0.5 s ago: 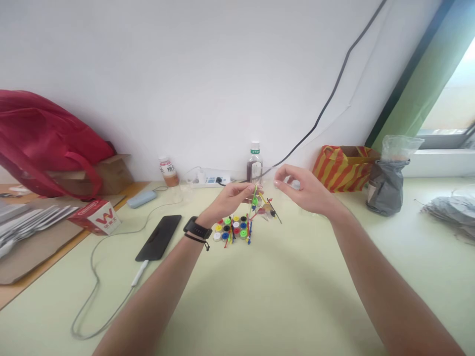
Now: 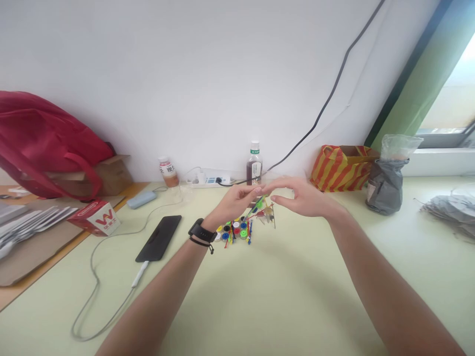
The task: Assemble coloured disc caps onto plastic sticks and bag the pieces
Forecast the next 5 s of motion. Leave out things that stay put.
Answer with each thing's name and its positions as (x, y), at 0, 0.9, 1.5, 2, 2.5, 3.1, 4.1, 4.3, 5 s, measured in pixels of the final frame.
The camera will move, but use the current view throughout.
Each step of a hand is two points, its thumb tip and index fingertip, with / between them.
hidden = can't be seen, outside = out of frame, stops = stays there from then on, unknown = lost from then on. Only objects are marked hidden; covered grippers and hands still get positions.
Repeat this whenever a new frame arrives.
right hand: (276, 198)/(263, 195) (282, 176)/(279, 177) (278, 179)/(275, 177) (269, 192)/(274, 196) (268, 204)/(272, 204) (267, 192)/(276, 195) (263, 192)/(260, 186) (261, 195)/(256, 188) (267, 190)/(277, 191)

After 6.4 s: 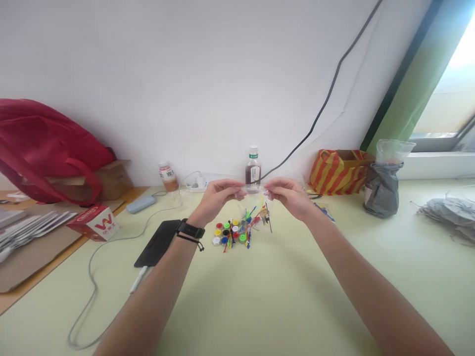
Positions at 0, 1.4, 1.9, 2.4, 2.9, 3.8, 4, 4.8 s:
clear plastic bag of coloured pieces: (258, 211) (258, 210) (256, 206) (256, 204) (254, 204) (255, 200) (255, 206) (252, 208)
left hand: (240, 187)/(244, 185) (247, 195)/(246, 194) (246, 193)/(244, 190) (244, 191)/(244, 187) (247, 191)/(246, 186) (248, 190)/(245, 190) (247, 188)/(242, 190) (252, 195)/(252, 193)
right hand: (269, 188)/(266, 188) (263, 190)/(262, 191) (266, 188)/(264, 189) (267, 189)/(266, 187) (265, 190)/(263, 184) (263, 188)/(262, 185) (265, 185)/(265, 187) (261, 195)/(259, 191)

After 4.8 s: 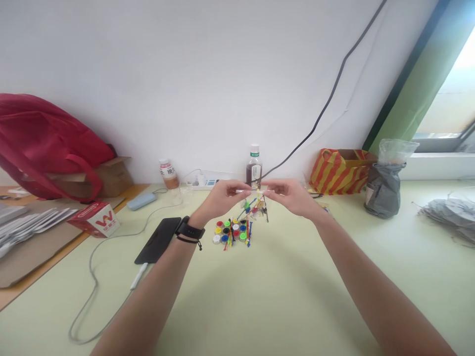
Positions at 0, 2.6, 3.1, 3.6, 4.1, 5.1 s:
clear plastic bag of coloured pieces: (254, 207) (326, 223) stops
red disc cap: (236, 233) (236, 233) (236, 233) (236, 233) (236, 233) (244, 244)
left hand: (253, 193)/(254, 192) (229, 219)/(233, 217) (231, 227)/(234, 220) (229, 229)/(234, 220) (229, 227)/(234, 219) (247, 247)/(246, 245)

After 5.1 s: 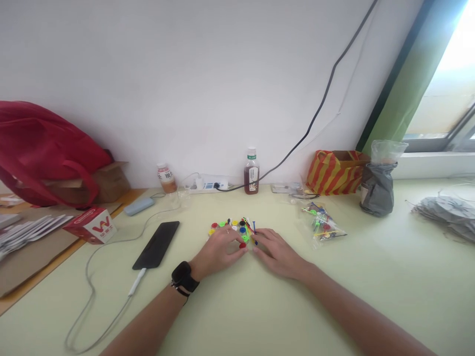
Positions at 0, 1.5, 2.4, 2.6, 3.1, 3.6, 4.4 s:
red disc cap: (242, 245) (244, 234) (247, 238) (247, 239) (249, 243) (253, 243) (253, 241)
red plastic stick: (250, 229) (255, 227) (249, 241) (248, 241) (252, 244) (256, 249) (255, 245)
left hand: (245, 249)/(244, 247) (251, 244)/(248, 232) (251, 244)/(252, 235) (250, 244)/(252, 236) (253, 247)/(254, 245) (255, 249)/(254, 244) (253, 246)/(251, 240)
right hand: (257, 251)/(249, 236) (266, 228)/(262, 226) (261, 239)/(257, 240) (262, 240)/(257, 240) (261, 241)/(258, 244) (264, 235)/(261, 233) (259, 243)/(260, 243)

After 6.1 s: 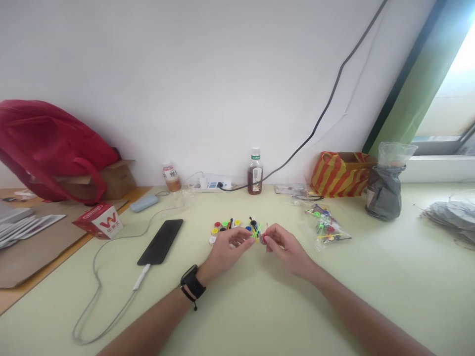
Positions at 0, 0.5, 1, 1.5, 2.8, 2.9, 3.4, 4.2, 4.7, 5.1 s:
red disc cap: (266, 238) (287, 229) (288, 231) hidden (289, 224) stops
red plastic stick: (266, 236) (287, 229) (285, 230) (291, 224) stops
green disc cap: hidden (251, 237) (251, 237) (249, 246) (242, 228) (245, 229) (254, 241) (253, 241) (254, 243) (253, 246)
green plastic stick: hidden (257, 232) (257, 232) (257, 232) (269, 230) (269, 229) (263, 240) (251, 243) (250, 245) (252, 247)
left hand: (254, 241)/(253, 238) (247, 241)/(250, 236) (252, 251)/(258, 247) (251, 252)/(257, 248) (248, 234)/(245, 223) (250, 236)/(249, 225) (260, 250)/(261, 238) (257, 246)/(260, 239) (256, 247)/(260, 240) (256, 251)/(258, 245)
right hand: (266, 236)/(266, 240) (291, 223)/(291, 228) (291, 230)/(288, 237) (277, 235)/(269, 230) (271, 233)/(271, 238) (269, 233)/(271, 238) (263, 244)/(259, 243) stops

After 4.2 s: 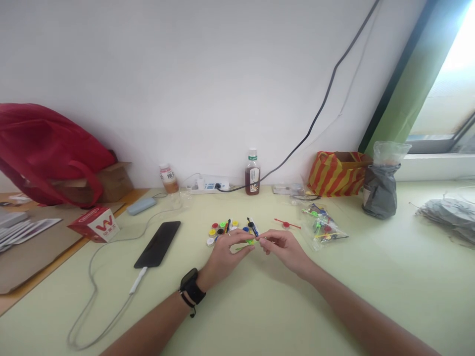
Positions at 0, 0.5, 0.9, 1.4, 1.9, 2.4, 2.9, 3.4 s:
green disc cap: (251, 242) (251, 244) (251, 247) (264, 233) (265, 228) (259, 229) (255, 244) (255, 242)
green plastic stick: (249, 244) (248, 246) (250, 248) (263, 234) (264, 228) (258, 229) (253, 247) (256, 247)
left hand: (255, 247)/(258, 240) (253, 248)/(258, 241) (254, 252)/(256, 246) (251, 249)/(254, 234) (255, 258)/(259, 245) (254, 256)/(258, 246) (253, 242)/(259, 237) (254, 244)/(253, 238)
right hand: (260, 242)/(257, 245) (258, 245)/(256, 244) (259, 244)/(258, 243) (273, 226)/(272, 228) (268, 229)/(269, 231) (270, 227)/(269, 227) (267, 234)/(263, 232) (269, 237)/(265, 225)

